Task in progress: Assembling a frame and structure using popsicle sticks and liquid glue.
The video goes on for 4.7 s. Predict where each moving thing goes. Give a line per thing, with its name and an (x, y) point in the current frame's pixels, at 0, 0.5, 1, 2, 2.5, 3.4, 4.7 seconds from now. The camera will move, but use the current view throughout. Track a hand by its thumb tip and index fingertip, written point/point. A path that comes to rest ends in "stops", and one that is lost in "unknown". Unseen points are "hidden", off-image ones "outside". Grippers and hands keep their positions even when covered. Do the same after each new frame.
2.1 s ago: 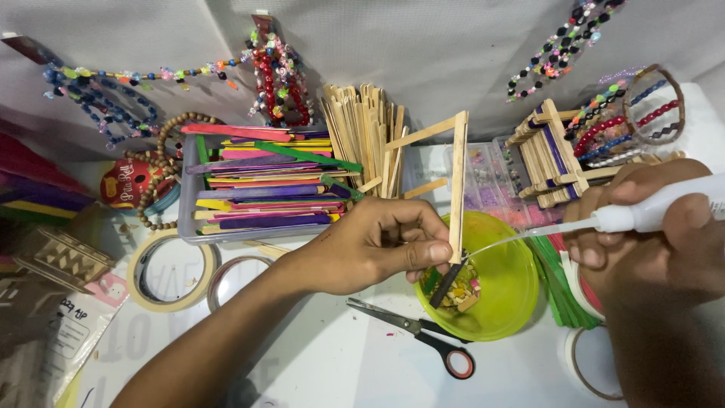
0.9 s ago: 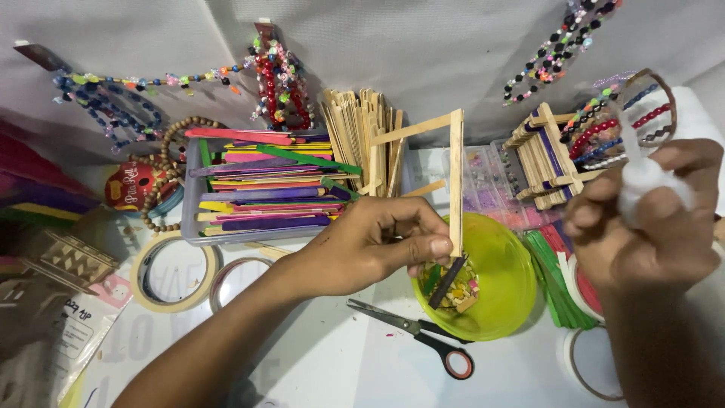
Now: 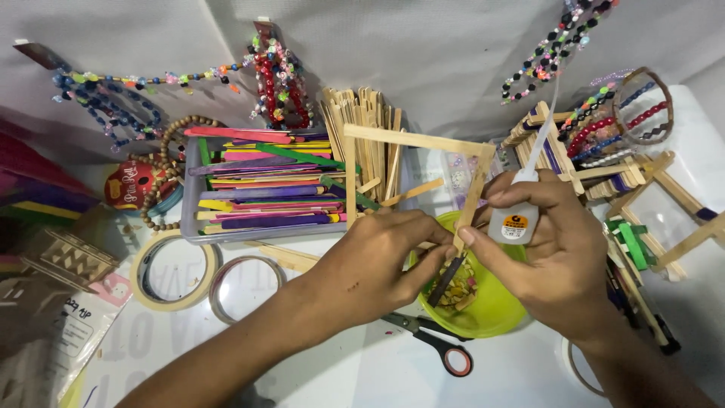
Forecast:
square popsicle stick frame: (413, 190) (493, 128) (483, 125) (466, 106) (475, 128) (387, 88) (357, 154)
white glue bottle with long nozzle: (517, 213) (598, 195) (574, 213) (513, 180) (502, 190) stops
left hand: (446, 250)/(444, 248) (436, 257)/(443, 264) (453, 233)/(452, 230) (370, 165)/(368, 172) (379, 175)/(376, 178) (287, 115)/(292, 115) (263, 143)/(233, 148)
right hand: (466, 238)/(499, 205) (522, 201)/(609, 170) (530, 210)/(599, 190) (518, 197)/(527, 161) (528, 213)/(530, 188) (572, 191)/(643, 86) (355, 275)/(348, 269)

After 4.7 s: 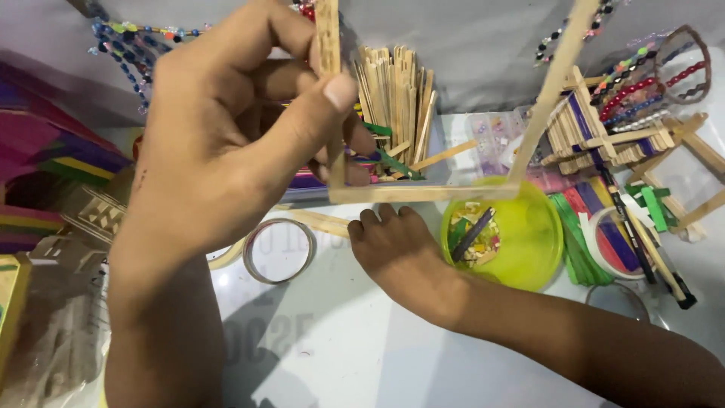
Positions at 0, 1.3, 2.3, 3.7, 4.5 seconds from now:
square popsicle stick frame: (442, 91) (527, 203) (537, 202) (529, 215) (523, 224)
plain wooden popsicle stick: (331, 224) (592, 198) (598, 138) hidden hidden
left hand: (350, 79)/(319, 84) (462, 155)/(474, 134) (477, 163)/(475, 147) (492, 202)/(497, 161) (495, 241)/(505, 215)
right hand: (378, 242)/(371, 236) (588, 199)/(584, 187) (610, 140)/(617, 128) (552, 190)/(565, 182) (549, 219)/(561, 207)

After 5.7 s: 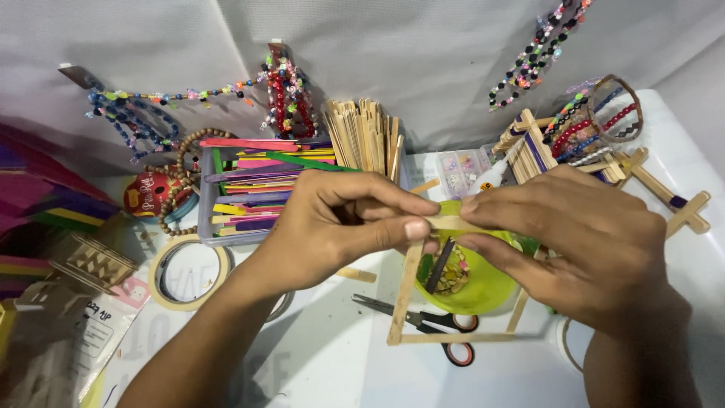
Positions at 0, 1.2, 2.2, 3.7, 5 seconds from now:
square popsicle stick frame: (470, 283) (451, 239) (474, 221) (468, 203) (421, 246)
plain wooden popsicle stick: (464, 223) (467, 201) (478, 217) (478, 218) (454, 198)
left hand: (419, 235)/(432, 214) (388, 202)/(394, 187) (384, 221)/(402, 218) (413, 223)/(406, 209) (383, 162)/(387, 154)
right hand: (457, 240)/(472, 213) (547, 213)/(551, 195) (571, 262)/(556, 230) (550, 230)/(562, 208) (523, 259)/(535, 235)

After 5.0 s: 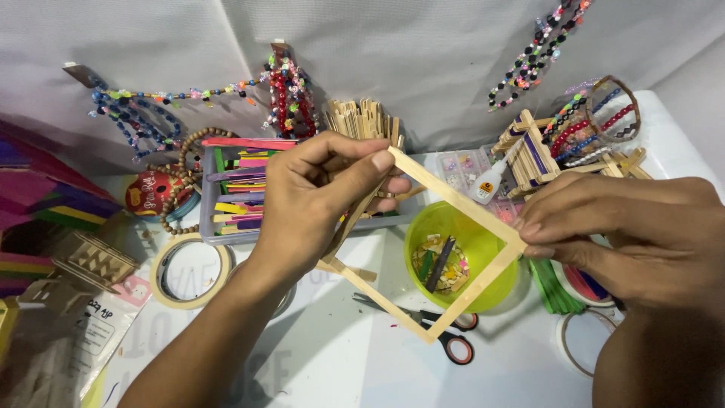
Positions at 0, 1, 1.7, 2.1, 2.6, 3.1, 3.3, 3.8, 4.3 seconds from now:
square popsicle stick frame: (423, 244) (418, 220) (424, 243) (427, 222) (424, 222) (428, 224) (432, 230) (452, 215) (473, 195)
plain wooden popsicle stick: (455, 196) (446, 193) (455, 200) (455, 194) (452, 191) (458, 190) (459, 192) (464, 198) (487, 213)
left hand: (386, 161)/(389, 153) (380, 166)/(379, 155) (388, 160)/(392, 155) (385, 172)/(384, 162) (383, 168)/(383, 160) (385, 166)/(387, 158) (391, 167)/(390, 160) (402, 189)/(403, 168) (423, 226)/(423, 216)
right hand: (524, 256)/(535, 232) (513, 250)/(522, 233) (524, 258)/(523, 236) (525, 240)/(524, 227) (517, 247)/(518, 225) (520, 224)/(523, 201) (524, 235)/(530, 217) (539, 237)/(532, 219) (558, 212)/(557, 196)

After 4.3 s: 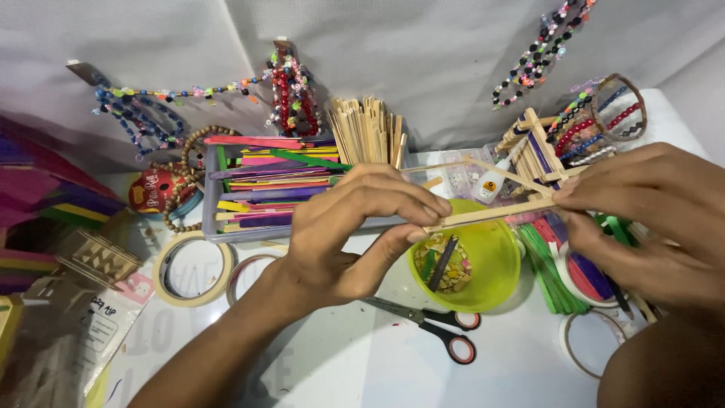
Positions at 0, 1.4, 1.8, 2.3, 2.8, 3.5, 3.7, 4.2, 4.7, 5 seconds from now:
square popsicle stick frame: (476, 195) (454, 231) (458, 242) (466, 253) (466, 253) (473, 310) (471, 316) (467, 333) stops
white glue bottle with long nozzle: (491, 184) (491, 184) (491, 184) (488, 185) (500, 165) (665, 201) (632, 193) (650, 184) (659, 195) (657, 188)
plain wooden popsicle stick: (489, 213) (457, 234) (463, 249) (474, 265) (473, 267) (495, 322) (496, 328) (494, 344) stops
left hand: (425, 226)/(424, 217) (381, 203)/(383, 196) (396, 223)/(403, 214) (410, 241)/(421, 233) (411, 242)/(423, 235) (434, 264)/(446, 257) (439, 269)/(451, 264) (444, 280)/(452, 275) stops
right hand: (562, 213)/(560, 196) (604, 194)/(594, 172) (528, 172)/(500, 151) (518, 187)/(488, 152) (508, 165)/(497, 148) (634, 223)/(635, 177) (616, 213)/(635, 160) (637, 216)/(626, 169) (663, 233)/(608, 187) (680, 193)/(602, 174)

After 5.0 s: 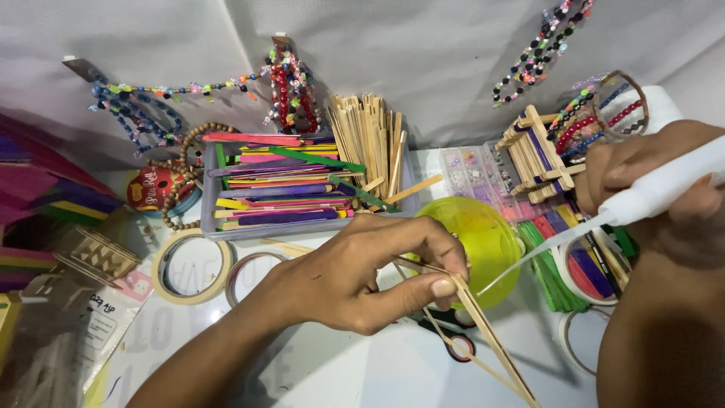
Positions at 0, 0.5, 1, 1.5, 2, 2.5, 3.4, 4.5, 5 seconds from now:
square popsicle stick frame: (467, 334) (453, 324) stops
white glue bottle with long nozzle: (668, 185) (666, 196) (667, 206) (667, 213) (670, 222) (670, 225) (670, 229) stops
right hand: (686, 190)/(606, 172) (684, 210)/(614, 178) (671, 210)/(625, 180) (677, 217)/(626, 188) (695, 230)/(638, 197) (682, 229)/(636, 198) (687, 233)/(640, 200) stops

